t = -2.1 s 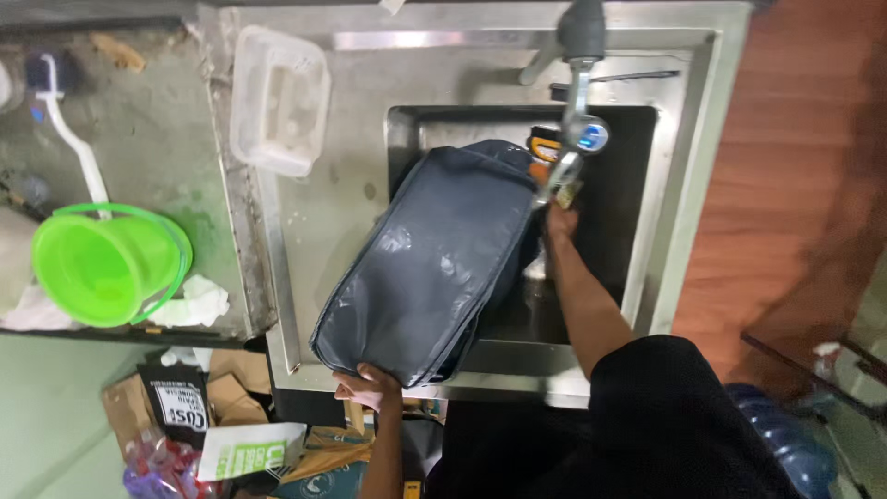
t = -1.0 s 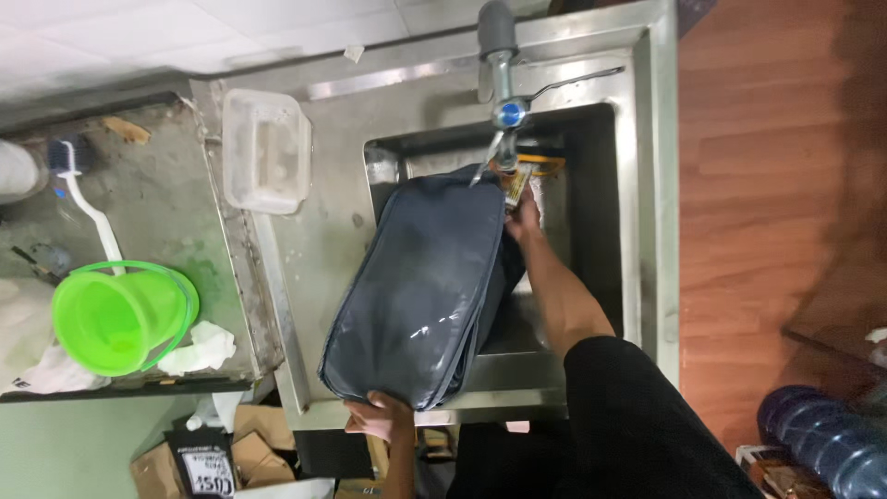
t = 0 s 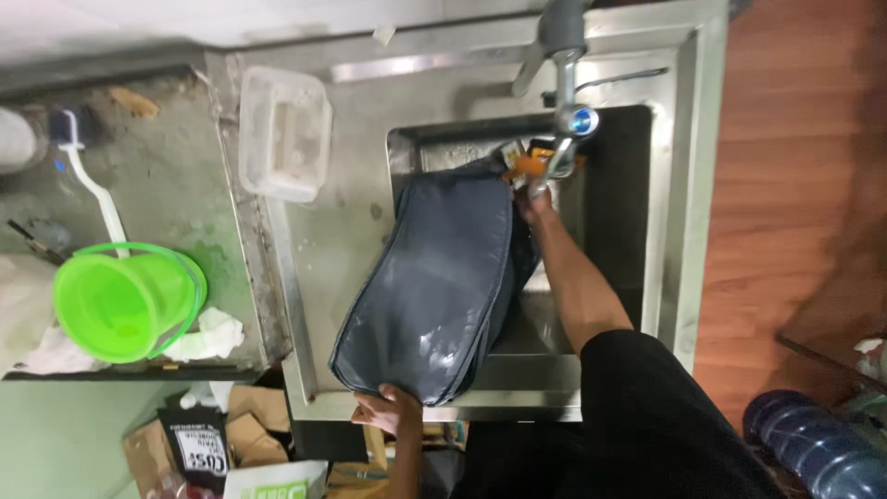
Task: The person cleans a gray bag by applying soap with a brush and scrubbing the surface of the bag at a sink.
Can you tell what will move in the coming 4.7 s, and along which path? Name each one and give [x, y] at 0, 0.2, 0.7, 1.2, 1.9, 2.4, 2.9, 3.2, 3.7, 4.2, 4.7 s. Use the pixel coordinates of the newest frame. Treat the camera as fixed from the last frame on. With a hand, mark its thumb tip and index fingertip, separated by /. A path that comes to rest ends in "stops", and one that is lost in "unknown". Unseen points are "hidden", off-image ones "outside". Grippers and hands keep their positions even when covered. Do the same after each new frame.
gray bag: [432, 284] [430, 282] [432, 280] [438, 266] [428, 293] [418, 300] [414, 310] [418, 304] [429, 288] [435, 275] [425, 283]
wooden scrub brush: [516, 161] [495, 163] [502, 157] [527, 171] [636, 303] [535, 313] [478, 180] [517, 216] [548, 257] [550, 266] [550, 266]
chrome faucet lever: [553, 164] [553, 164] [553, 164] [553, 164] [553, 164] [553, 164] [546, 105] [535, 103] stops
left hand: [378, 391]/[380, 398] [379, 393]/[381, 398] [378, 392]/[376, 400] [384, 372]/[361, 368] [385, 353]/[373, 367] [373, 355]/[370, 359] [376, 364]/[369, 368] [376, 358]/[369, 363] [378, 357]/[365, 363] [376, 355]/[352, 354] [368, 359]/[361, 370]
right hand: [529, 161]/[516, 159] [503, 162]/[510, 175] [511, 159]/[504, 162] [537, 166]/[529, 168] [582, 309]/[714, 304] [513, 341]/[564, 274] [459, 152]/[549, 72] [504, 228]/[571, 164] [541, 270]/[551, 233] [571, 210]/[572, 220] [595, 103]/[603, 80]

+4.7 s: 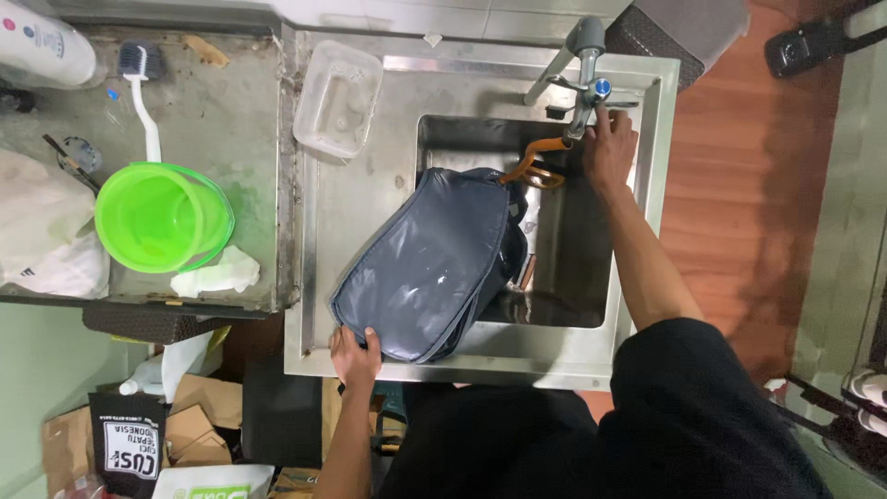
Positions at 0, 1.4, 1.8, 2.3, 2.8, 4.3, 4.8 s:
gray bag: [427, 263] [413, 282] [420, 274] [422, 274] [419, 271] [421, 278] [430, 265]
thin black detail brush: [593, 108] [379, 142] [428, 254] [408, 282] [420, 322] [544, 277] [547, 259]
left hand: [366, 328]/[356, 339] [367, 322]/[359, 328] [366, 326]/[359, 336] [365, 326]/[357, 332] [370, 323]/[359, 321] [370, 332]/[364, 340] [363, 340]/[353, 338]
right hand: [587, 126]/[596, 108] [388, 155]/[371, 132] [429, 266]/[422, 260] [405, 295]/[402, 295] [414, 344]/[415, 337] [528, 316]/[534, 297] [543, 273]/[542, 277]

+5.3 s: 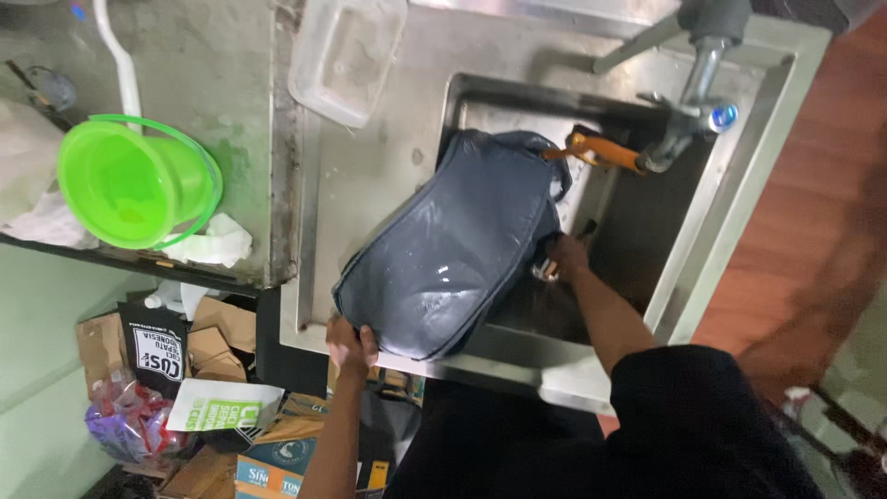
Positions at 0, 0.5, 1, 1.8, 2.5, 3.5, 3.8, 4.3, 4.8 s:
gray bag: [448, 243] [445, 249] [450, 240] [448, 255] [451, 253] [448, 249] [484, 234] [360, 308] [392, 287]
wooden scrub brush: [550, 265] [572, 248] [387, 307] [411, 265] [433, 316] [395, 355] [533, 337] [506, 328] [351, 393]
left hand: [365, 327]/[359, 328] [363, 326]/[356, 330] [368, 318]/[360, 321] [372, 327]/[363, 332] [372, 326]/[363, 333] [375, 313]/[359, 304] [443, 289]/[436, 294] [228, 455]/[210, 464] [291, 387]/[285, 389]
right hand: [550, 244]/[552, 244] [549, 252]/[576, 254] [388, 310]/[375, 280] [410, 268]/[402, 255] [427, 310]/[431, 301] [390, 350]/[388, 334] [550, 309]/[554, 278] [515, 301]/[494, 300] [381, 390]/[341, 382]

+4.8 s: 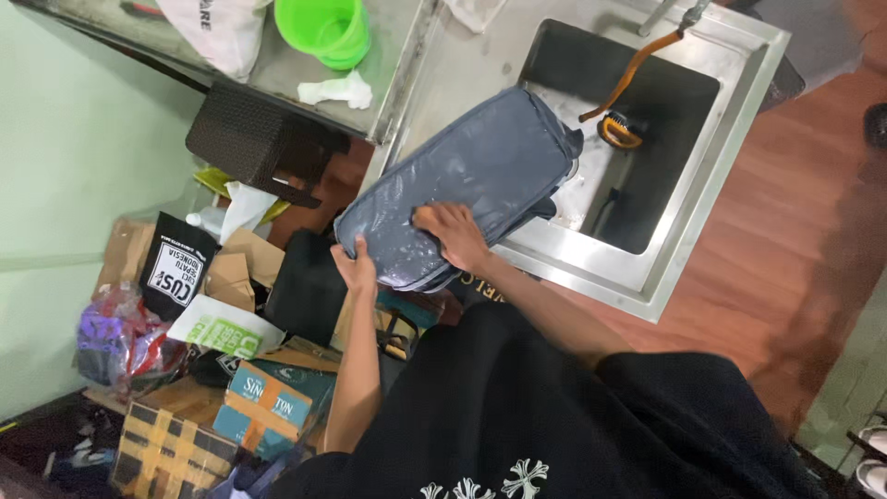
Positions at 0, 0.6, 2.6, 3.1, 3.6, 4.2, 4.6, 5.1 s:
wooden scrub brush: [427, 218] [480, 215] [579, 140] [579, 164] [611, 152] [595, 179] [520, 12] outside
left hand: [359, 237]/[349, 245] [377, 234]/[343, 245] unknown
right hand: [438, 247]/[416, 216] [473, 225]/[471, 209] [576, 144]/[569, 146] [585, 162]/[572, 161] [608, 150]/[624, 133] [597, 171]/[634, 147] [505, 16]/outside outside

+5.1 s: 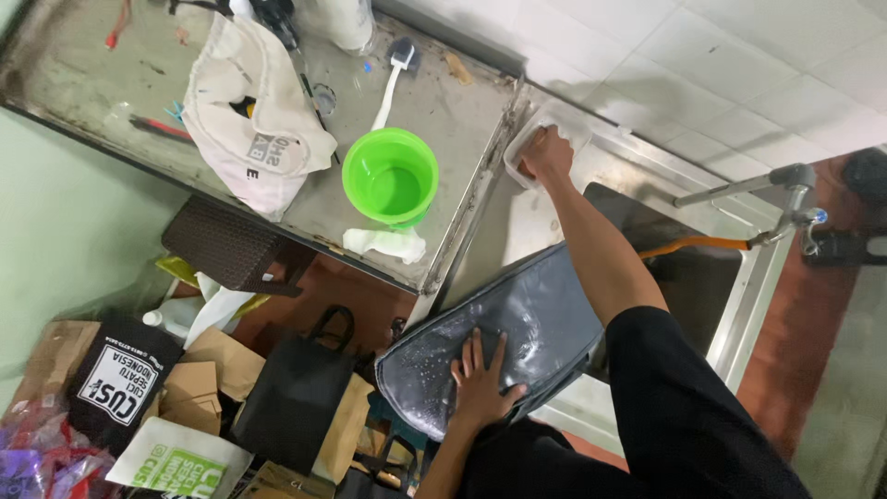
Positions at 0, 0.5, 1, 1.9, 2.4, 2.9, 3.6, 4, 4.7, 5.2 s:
gray bag: [496, 340] [492, 339] [489, 324] [495, 327] [494, 324] stops
wooden scrub brush: [534, 150] [577, 139] [549, 296] [541, 290] [539, 303] [555, 285] [561, 267] [570, 311] [559, 350] [540, 367]
left hand: [528, 386]/[502, 337] [525, 393]/[500, 336] [526, 392]/[471, 344] stops
right hand: [535, 137]/[543, 140] [558, 144]/[576, 140] [535, 315]/[536, 297] [528, 302]/[524, 291] [535, 316]/[526, 303] [557, 294]/[549, 281] [559, 271]/[558, 255] [571, 320]/[561, 310] [567, 370]/[545, 349] [553, 388]/[536, 372]

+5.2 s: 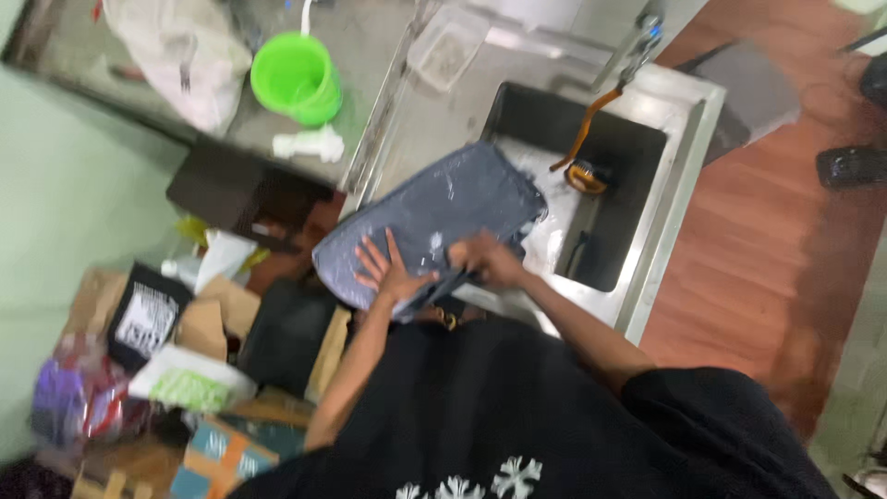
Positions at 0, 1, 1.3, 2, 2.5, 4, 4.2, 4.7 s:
wooden scrub brush: [462, 254] [483, 225] [468, 236] [487, 206] [489, 154] [451, 250] [449, 257] [448, 245]
left hand: [438, 275]/[384, 230] [437, 280]/[387, 234] [436, 281]/[388, 239] [433, 281]/[383, 238] [438, 281]/[385, 235] [435, 277]/[389, 236] [393, 279]/[358, 263] [361, 296]/[352, 300]
right hand: [471, 269]/[462, 262] [482, 236]/[470, 224] [465, 244]/[456, 230] [490, 207]/[483, 208] [478, 159]/[485, 140] [464, 279]/[441, 261] [454, 259]/[447, 259] [449, 270]/[430, 254]

